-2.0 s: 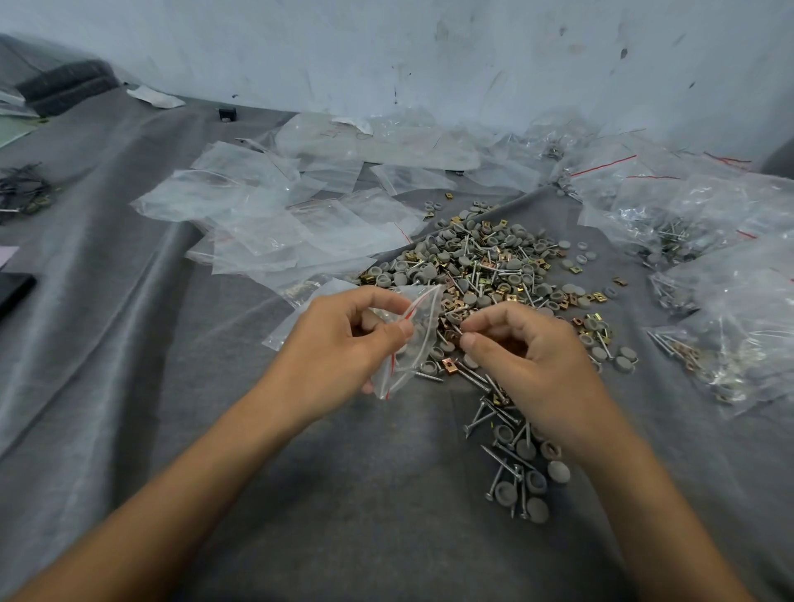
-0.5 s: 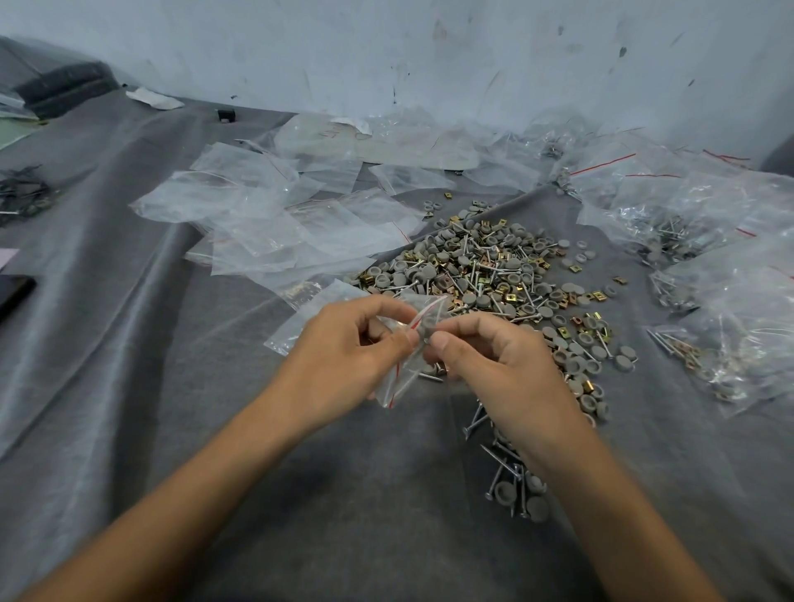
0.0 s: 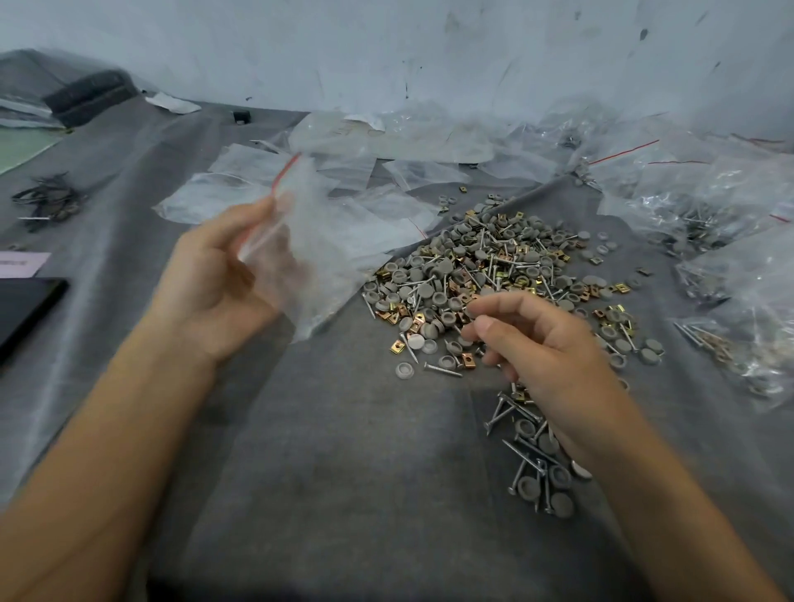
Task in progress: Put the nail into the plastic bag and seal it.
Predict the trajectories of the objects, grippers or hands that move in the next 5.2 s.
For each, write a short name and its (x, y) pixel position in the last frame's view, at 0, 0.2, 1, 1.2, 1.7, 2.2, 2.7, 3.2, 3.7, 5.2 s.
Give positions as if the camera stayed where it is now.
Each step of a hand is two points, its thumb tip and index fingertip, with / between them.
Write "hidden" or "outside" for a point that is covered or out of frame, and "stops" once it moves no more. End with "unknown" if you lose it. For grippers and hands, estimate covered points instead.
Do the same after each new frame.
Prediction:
clear zip bag with red strip: (301, 248) (276, 256) (335, 265) (383, 300) (399, 330) (403, 350) (406, 345) (391, 307) (376, 298) (411, 338)
grey round caps: hidden hidden hidden hidden (473, 327) (436, 329) (425, 342) hidden hidden hidden
left hand: (279, 211)/(287, 208) (237, 214)/(228, 208) (326, 240)/(340, 225) (371, 277)/(388, 270) (392, 305)/(415, 298) (411, 324)/(429, 314) (408, 316)/(425, 305) (378, 284)/(394, 274) (365, 266)/(377, 249) (415, 310)/(428, 298)
right hand: (479, 320)/(467, 305) (477, 324)/(463, 312) (453, 350)/(452, 335) (439, 350)/(444, 332) (465, 328)/(474, 332) (440, 341)/(438, 324) (449, 333)/(444, 320) (473, 321)/(461, 315) (439, 336)/(427, 317) (452, 323)/(439, 301)

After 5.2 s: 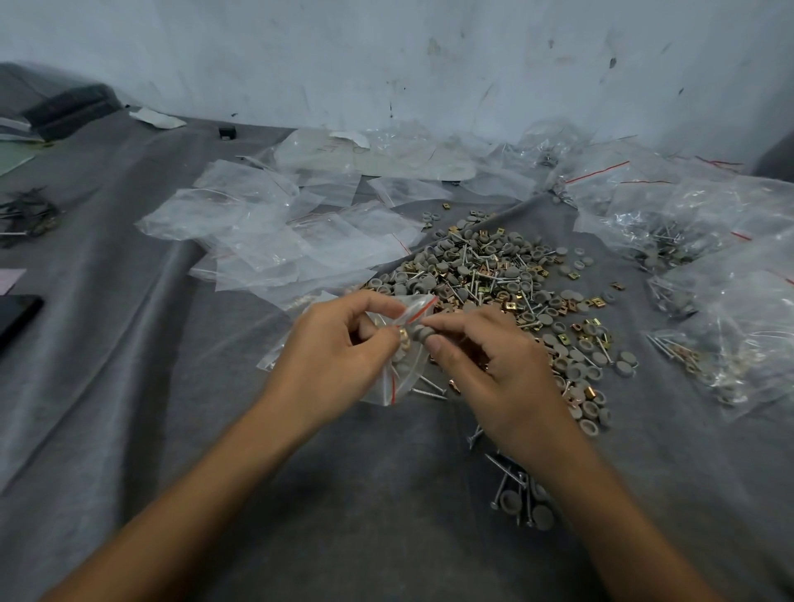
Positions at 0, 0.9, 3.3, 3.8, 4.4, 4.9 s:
clear zip bag with red strip: (395, 354) (392, 348) (249, 271) (306, 293) (388, 341) (396, 363)
brass clips: hidden hidden hidden hidden (470, 314) (436, 327)
left hand: (398, 326)/(412, 314) (391, 320)/(406, 311) (222, 215)/(225, 208) (309, 271)/(329, 258) (378, 319)/(393, 310) (408, 334)/(416, 322)
right hand: (434, 339)/(422, 318) (451, 320)/(450, 290) (415, 364)/(395, 341) (402, 354)/(393, 344) (481, 318)/(462, 313) (446, 334)/(426, 322)

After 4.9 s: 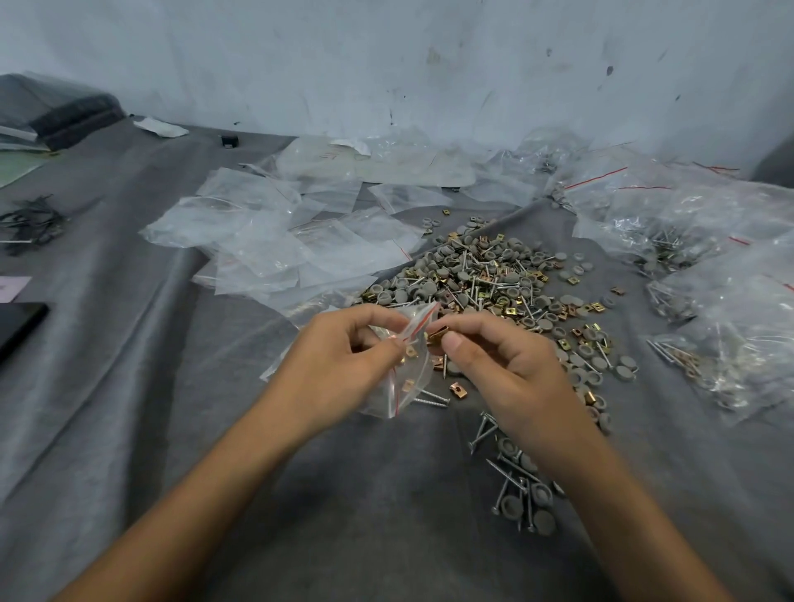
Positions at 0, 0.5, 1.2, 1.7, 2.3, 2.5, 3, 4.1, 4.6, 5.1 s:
clear zip bag with red strip: (397, 369) (393, 365) (315, 314) (314, 314) (316, 312) (316, 313) (341, 320) (394, 375) (392, 375) (395, 360)
brass clips: (437, 333) (418, 345) hidden hidden hidden hidden hidden hidden hidden hidden
left hand: (409, 340)/(416, 328) (400, 336)/(410, 326) (322, 282)/(338, 271) (318, 279)/(333, 266) (320, 281)/(334, 267) (321, 282)/(336, 268) (341, 295)/(353, 283) (397, 348)/(409, 345) (397, 346)/(410, 342) (389, 338)/(403, 333)
right hand: (446, 339)/(426, 328) (432, 351)/(421, 339) (442, 338)/(431, 329) (402, 359)/(385, 345) (391, 370)/(379, 360) (393, 371)/(387, 377) (422, 380)/(407, 375) (433, 351)/(435, 337) (428, 351)/(433, 336) (433, 348)/(423, 322)

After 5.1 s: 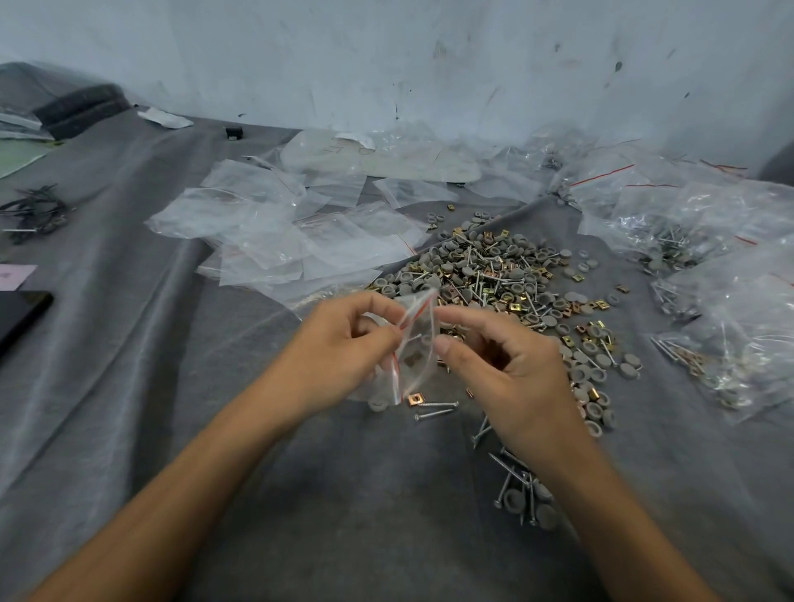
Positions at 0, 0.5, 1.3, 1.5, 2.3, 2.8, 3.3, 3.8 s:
clear zip bag with red strip: (399, 354) (380, 334) (397, 362) (396, 363) (385, 332) (391, 279) (465, 387) (468, 419)
brass clip: (414, 400) (412, 396) (443, 328) (431, 339) hidden hidden hidden hidden
left hand: (394, 332)/(408, 326) (375, 310)/(384, 304) (406, 334)/(414, 327) (410, 332)/(419, 322) (367, 316)/(359, 315) (338, 263)/(338, 262) (435, 314)/(435, 317) (453, 337)/(455, 333)
right hand: (437, 342)/(429, 316) (408, 391)/(411, 387) (449, 332)/(446, 330) (451, 336)/(439, 325) (456, 328)/(445, 310) (432, 338)/(468, 258) (470, 328)/(479, 280) (459, 342)/(452, 341)

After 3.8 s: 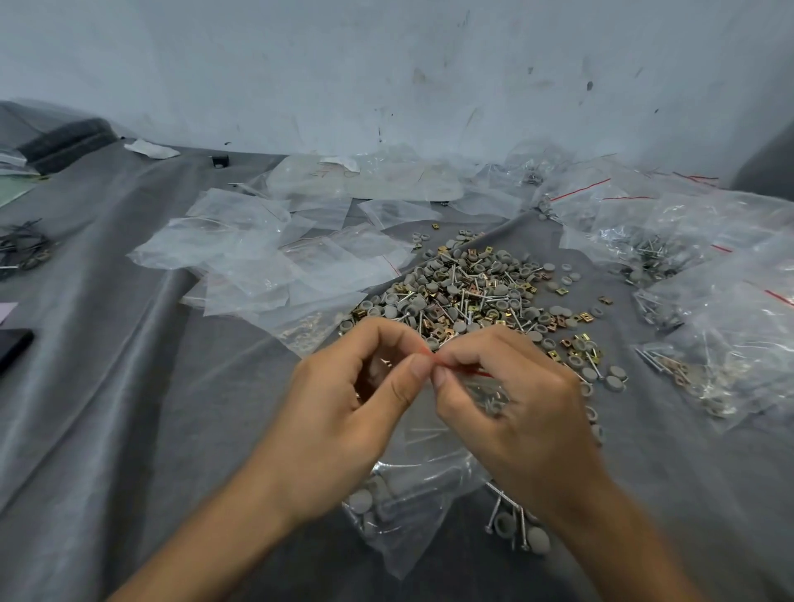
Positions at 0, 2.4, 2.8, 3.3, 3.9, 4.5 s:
clear zip bag with red strip: (412, 472) hidden hidden outside stops
small clear zip bag: hidden hidden (295, 303) (295, 303) (349, 290) (375, 361)

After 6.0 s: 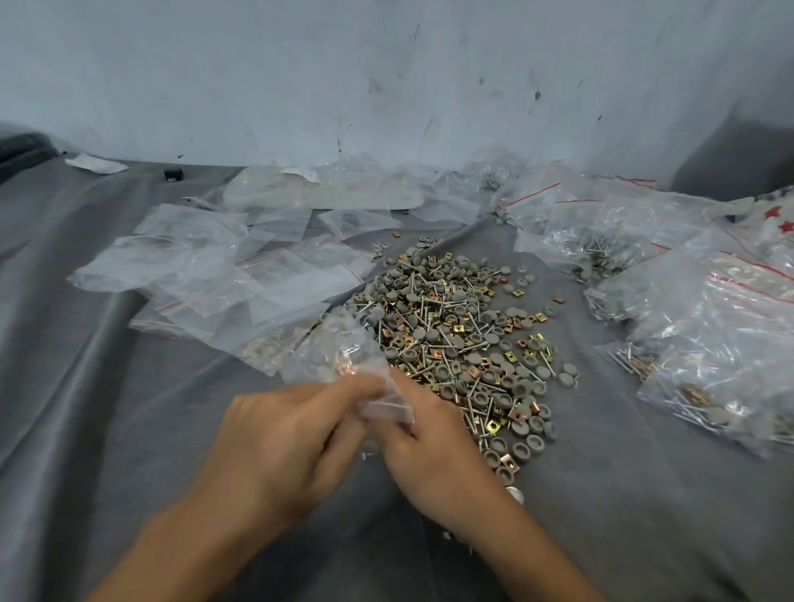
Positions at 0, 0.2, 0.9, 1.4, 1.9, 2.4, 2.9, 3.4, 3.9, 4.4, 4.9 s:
small clear zip bag: (347, 366) (344, 373) (318, 404) (324, 402) (335, 400) (344, 403) (339, 388) (339, 386) (345, 387) (349, 390) (354, 398)
steel nail: hidden hidden hidden hidden (435, 329) (351, 372) hidden hidden hidden hidden hidden
left hand: (354, 409)/(383, 377) (333, 393)/(367, 364) (325, 394)/(350, 362) (329, 388)/(353, 360) (342, 374)/(357, 361) (336, 373)/(372, 359) (319, 351)/(347, 357) (312, 349)/(343, 355) (315, 351)/(344, 347) (324, 355)/(355, 360) (328, 364)/(347, 384)
right hand: (371, 406)/(355, 395) (343, 419)/(336, 395) (402, 361)/(391, 330) (418, 353)/(409, 346) (440, 335)/(434, 323) (357, 395)/(358, 374) (390, 343)/(387, 322) (352, 346)/(351, 332) (424, 365)/(411, 347) (431, 349)/(413, 339) (379, 367)/(359, 349)

